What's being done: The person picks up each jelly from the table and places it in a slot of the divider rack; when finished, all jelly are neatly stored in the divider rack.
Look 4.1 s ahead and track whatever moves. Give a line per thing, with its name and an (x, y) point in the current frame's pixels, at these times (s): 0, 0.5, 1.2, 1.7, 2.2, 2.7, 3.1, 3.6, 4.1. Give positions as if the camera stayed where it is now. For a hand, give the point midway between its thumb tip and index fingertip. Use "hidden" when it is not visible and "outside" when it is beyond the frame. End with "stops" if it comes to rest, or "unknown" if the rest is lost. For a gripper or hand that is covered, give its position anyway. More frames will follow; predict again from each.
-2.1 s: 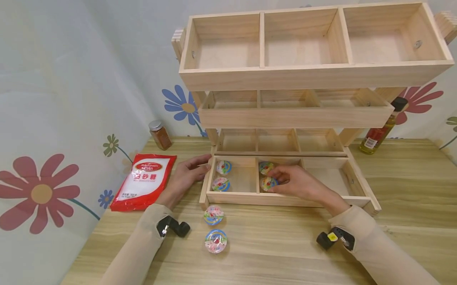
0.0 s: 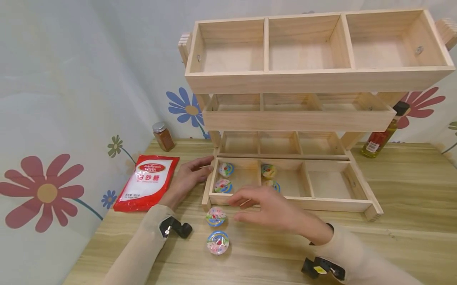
pink jelly cup: (218, 242) (218, 242) (218, 242) (218, 242) (217, 244) (218, 247) (219, 249) (228, 232) (255, 208)
right hand: (227, 210) (215, 220) (212, 228) (212, 232) (212, 241) (211, 246) (212, 247) (222, 233) (248, 208)

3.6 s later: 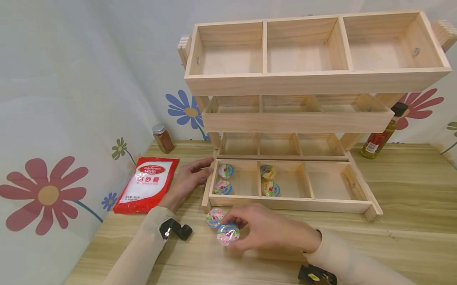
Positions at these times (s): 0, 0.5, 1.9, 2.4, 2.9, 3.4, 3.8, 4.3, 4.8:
pink jelly cup: (228, 234) (254, 209) (314, 167) (320, 169) (318, 172) stops
right hand: (222, 234) (247, 209) (306, 166) (311, 168) (308, 171) stops

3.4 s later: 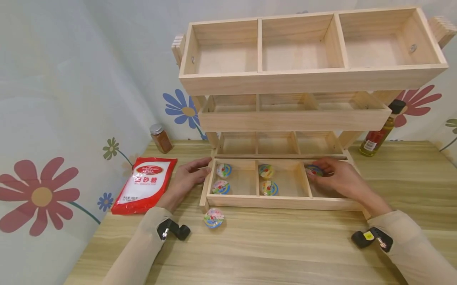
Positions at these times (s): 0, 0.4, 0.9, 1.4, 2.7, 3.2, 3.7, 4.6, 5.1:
right hand: (305, 170) (305, 170) (305, 170) (306, 169) (275, 178) (244, 192) (221, 204) (207, 213) (205, 217)

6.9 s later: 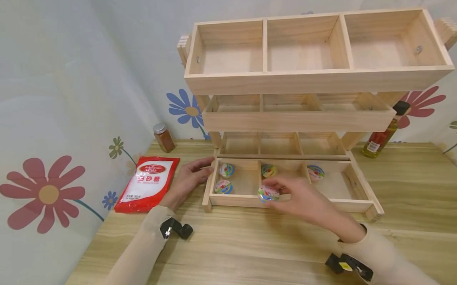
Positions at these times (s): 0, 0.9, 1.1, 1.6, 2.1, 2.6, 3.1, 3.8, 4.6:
pink jelly cup: (268, 193) (311, 180) (316, 179) (323, 177) (323, 184) (321, 186) (321, 187) (320, 190) (322, 191)
right hand: (259, 194) (301, 178) (304, 176) (312, 175) (313, 184) (312, 185) (312, 185) (311, 185) (319, 180)

